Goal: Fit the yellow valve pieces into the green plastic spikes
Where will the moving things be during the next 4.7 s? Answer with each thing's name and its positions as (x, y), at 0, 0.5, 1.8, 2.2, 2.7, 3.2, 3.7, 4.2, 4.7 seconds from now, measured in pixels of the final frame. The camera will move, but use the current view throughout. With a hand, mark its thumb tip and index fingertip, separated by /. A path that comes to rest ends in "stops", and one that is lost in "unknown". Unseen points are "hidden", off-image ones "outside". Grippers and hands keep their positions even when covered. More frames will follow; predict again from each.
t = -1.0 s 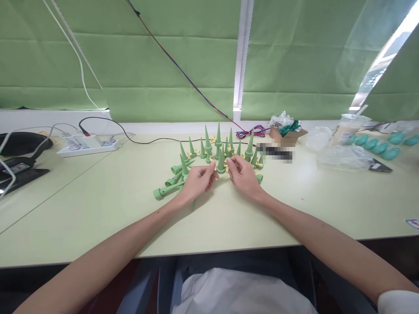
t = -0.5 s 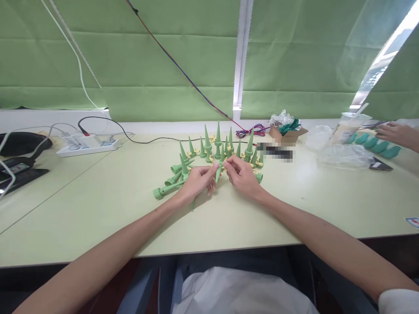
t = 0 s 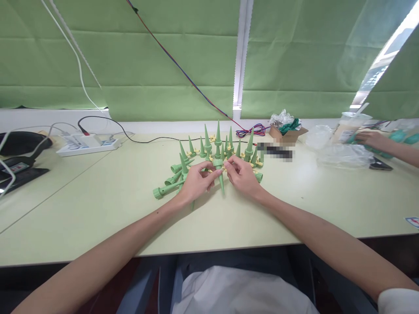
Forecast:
green plastic spike: (221, 174) (220, 170) (217, 172) (214, 172) (220, 171) (220, 166) (221, 163) (221, 169) (221, 171)
left hand: (224, 171)/(216, 175) (223, 172)/(216, 171) (216, 161)/(221, 180) (216, 160)/(218, 174) (222, 169)/(219, 174) (222, 172)/(220, 169) (219, 162)/(220, 181) (221, 166)/(220, 182) (225, 173)/(219, 180)
right hand: (223, 163)/(229, 171) (225, 160)/(234, 173) (224, 163)/(229, 174) (222, 164)/(229, 176) (225, 161)/(236, 175) (226, 160)/(234, 178) stops

